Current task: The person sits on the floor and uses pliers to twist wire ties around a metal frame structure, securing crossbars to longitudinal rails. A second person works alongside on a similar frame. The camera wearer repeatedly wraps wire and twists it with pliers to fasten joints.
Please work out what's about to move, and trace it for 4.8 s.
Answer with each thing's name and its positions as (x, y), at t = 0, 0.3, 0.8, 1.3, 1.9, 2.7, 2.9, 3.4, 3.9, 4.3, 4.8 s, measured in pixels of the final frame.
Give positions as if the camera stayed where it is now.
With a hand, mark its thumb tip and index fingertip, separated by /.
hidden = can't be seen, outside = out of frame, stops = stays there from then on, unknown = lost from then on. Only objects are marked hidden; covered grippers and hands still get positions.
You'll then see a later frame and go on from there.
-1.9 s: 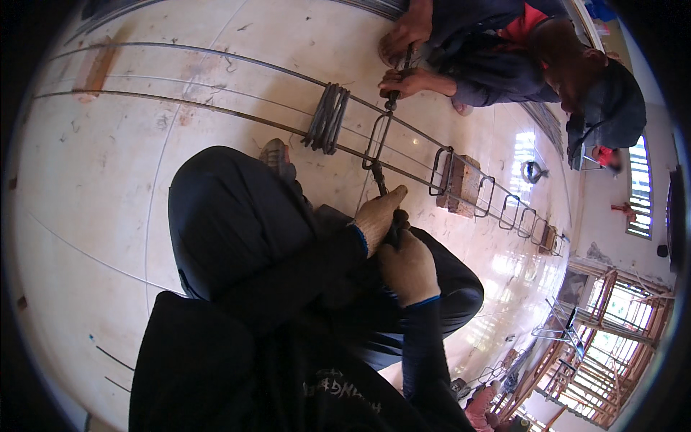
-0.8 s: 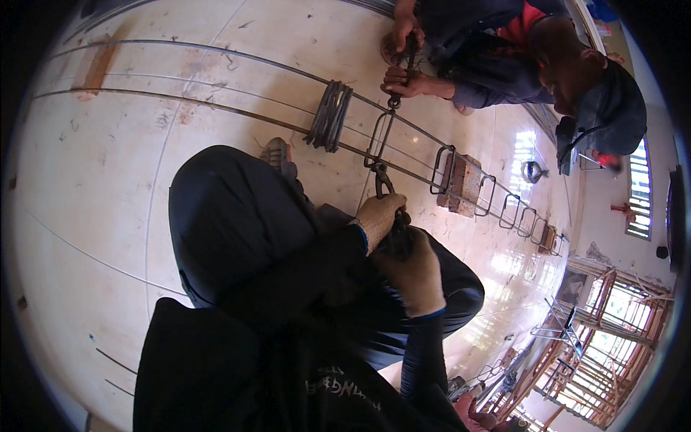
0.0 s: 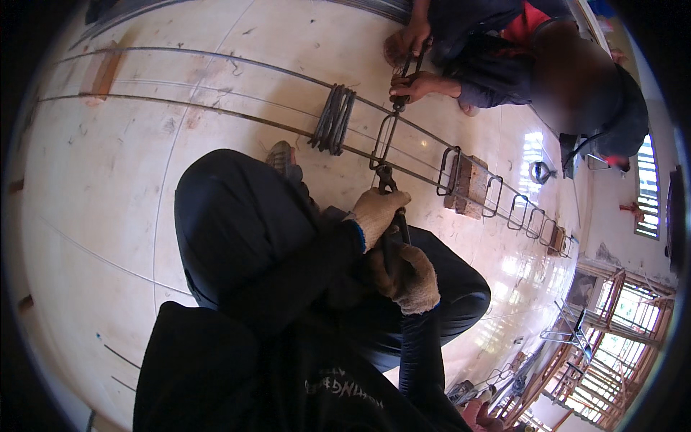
black long-handled pliers: (392, 214) (388, 213) (390, 213) (388, 222) (342, 197) (327, 155) (332, 158) (347, 164) (368, 172) (363, 185) (364, 150)
left hand: (406, 191)/(401, 202) (401, 195)/(394, 201) (398, 189)/(396, 202) (395, 202)/(382, 218) (354, 143)/(367, 164) (343, 106)/(346, 123) (348, 109)/(352, 125) (355, 125)/(356, 141) (379, 139)/(380, 147) (365, 116)/(373, 135) (327, 81)/(343, 96)
right hand: (382, 253)/(381, 248) (371, 248)/(372, 251) (381, 247)/(375, 254) (387, 270)/(386, 255) (405, 197)/(410, 193) (392, 161)/(389, 168) (413, 166)/(408, 175) (396, 169)/(400, 165) (389, 189)/(377, 178) (395, 197)/(373, 190) (336, 206)/(333, 207)

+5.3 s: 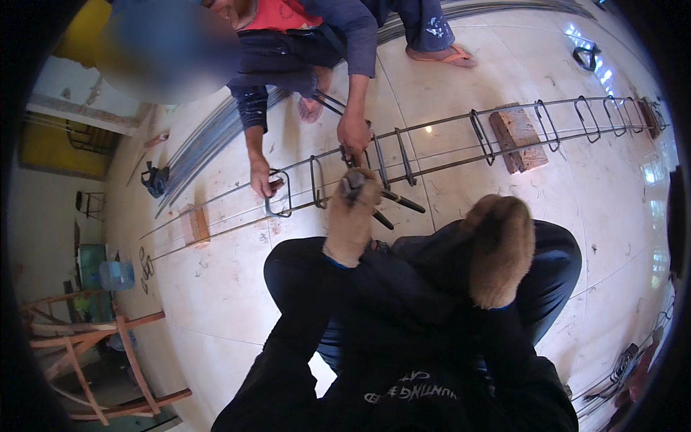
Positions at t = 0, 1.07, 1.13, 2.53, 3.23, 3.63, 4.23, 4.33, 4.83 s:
black long-handled pliers: (378, 198) hidden hidden (520, 204) stops
bundle of rectangular steel stirrups: (354, 160) (354, 160) (354, 160) (292, 186) (279, 193) (287, 189) (295, 187) (286, 192) (293, 188)
thin piece of tie wire: hidden (489, 188) (488, 183) (462, 165) (447, 165) (441, 174) (440, 184) (432, 186) (433, 191)
left hand: (374, 178)/(377, 177) (426, 223)/(415, 206) (395, 208)/(386, 188) (287, 185)/(281, 193) (274, 185)/(278, 189) (274, 173)/(278, 190) (271, 172)/(274, 184) stops
right hand: (500, 210)/(484, 214) (532, 202)/(511, 201) (529, 200)/(510, 200) (507, 193)/(486, 195) (492, 193)/(480, 196) (483, 196)/(470, 200) (479, 196)/(468, 202) (477, 196)/(465, 203) (472, 197)/(461, 206)

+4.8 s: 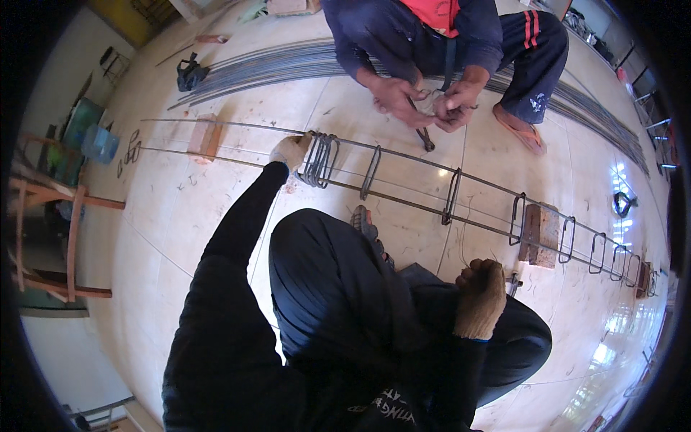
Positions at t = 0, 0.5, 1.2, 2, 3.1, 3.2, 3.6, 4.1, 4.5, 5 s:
bundle of rectangular steel stirrups: (318, 159) (322, 158) (322, 155) (315, 157) (303, 152) (304, 152) (298, 149) (296, 154) (290, 153) (298, 153)
thin piece of tie wire: (463, 240) (454, 243) (465, 245) (462, 241) (453, 241) (454, 241) (455, 240) (450, 245) stops
left hand: (309, 134)/(302, 146) (312, 141)/(306, 141) (321, 152)/(304, 152) (261, 153)/(265, 154) (293, 158)/(286, 136) (295, 161)/(287, 138) (280, 156)/(275, 137) (294, 185)/(271, 175) (286, 171)/(270, 170) (271, 161)/(254, 160)
right hand: (491, 263)/(479, 265) (484, 258)/(472, 262) (484, 263)/(479, 261) (483, 261)/(478, 260) (480, 264)/(470, 263) (482, 262)/(471, 263) (475, 267)/(472, 267) stops

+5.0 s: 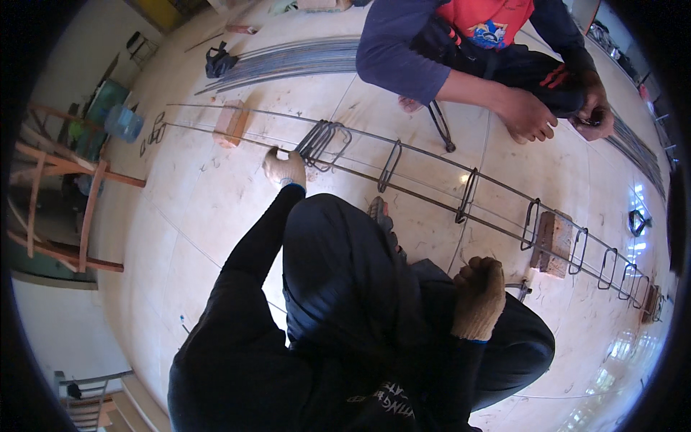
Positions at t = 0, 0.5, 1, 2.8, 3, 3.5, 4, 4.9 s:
bundle of rectangular steel stirrups: (322, 144) (332, 146) (281, 129) (274, 129) stops
thin piece of tie wire: (462, 242) (468, 246) (463, 246) hidden (526, 402) (506, 399) (509, 399) hidden
left hand: (295, 150)/(279, 147) (325, 124)/(321, 137) (275, 113)/(259, 110) (333, 136)/(333, 142) (338, 151)/(354, 183) outside/(311, 427) outside/(264, 390) (266, 229)/(264, 219)
right hand: (486, 264)/(477, 263) (491, 263)/(481, 262) (482, 266)/(479, 262) (538, 392)/(541, 383) (502, 405)/(501, 404) (476, 406)/(481, 408) (468, 404)/(473, 406) (445, 402)/(447, 406)

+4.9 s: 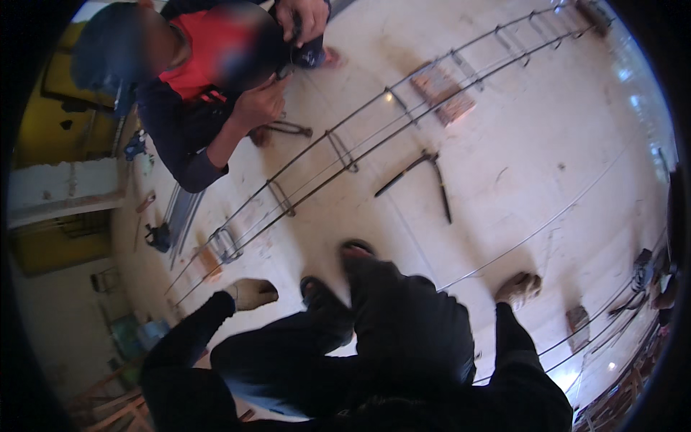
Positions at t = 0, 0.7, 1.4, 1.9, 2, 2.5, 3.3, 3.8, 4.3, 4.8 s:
single rectangular steel stirrup: (281, 198) (281, 198) (281, 198) (284, 194) (282, 195) (286, 193) (290, 189) stops
left hand: (275, 298)/(272, 294) (303, 312)/(305, 312) (267, 230)/(270, 224) (292, 194)/(300, 199) (293, 192)/(300, 196) (297, 189)/(305, 193) stops
right hand: (523, 272)/(530, 272) (508, 268)/(515, 270) (312, 210)/(317, 164) (315, 201)/(325, 158) (315, 201)/(324, 159) (315, 201)/(327, 157) (313, 200)/(325, 158) (440, 208)/(441, 206) (414, 247)/(422, 239) (428, 280)/(435, 270)

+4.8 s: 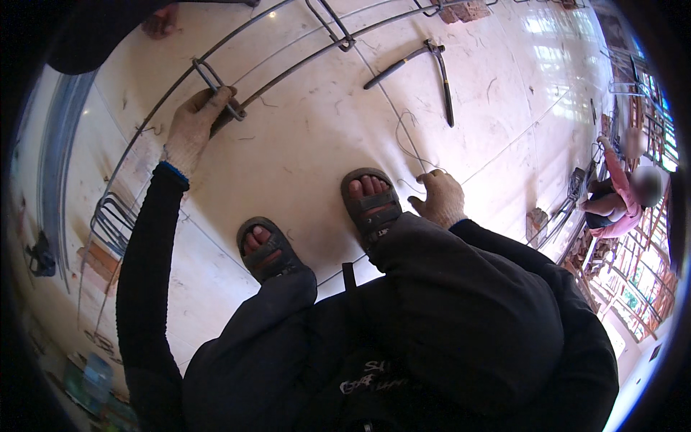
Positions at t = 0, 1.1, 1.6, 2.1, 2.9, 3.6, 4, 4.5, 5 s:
thin piece of tie wire: (410, 143) (396, 131) (274, 141) (293, 121) (252, 115) (241, 112) (242, 120) (241, 123) (237, 125)
left hand: (224, 91)/(231, 95) (318, 142)/(307, 97) (288, 145)/(305, 149) (293, 145)/(292, 150) (231, 101)/(226, 95) (228, 117)/(229, 111) (229, 123)/(232, 115) (234, 123)/(228, 102) (241, 128)/(230, 119)
right hand: (414, 196)/(420, 183) (427, 128)/(428, 123) (285, 145)/(302, 130) (316, 144)/(312, 150) (275, 122)/(264, 122) (278, 124)/(254, 106) (264, 126)/(249, 114) (258, 129)/(244, 125) (239, 159)/(234, 137)

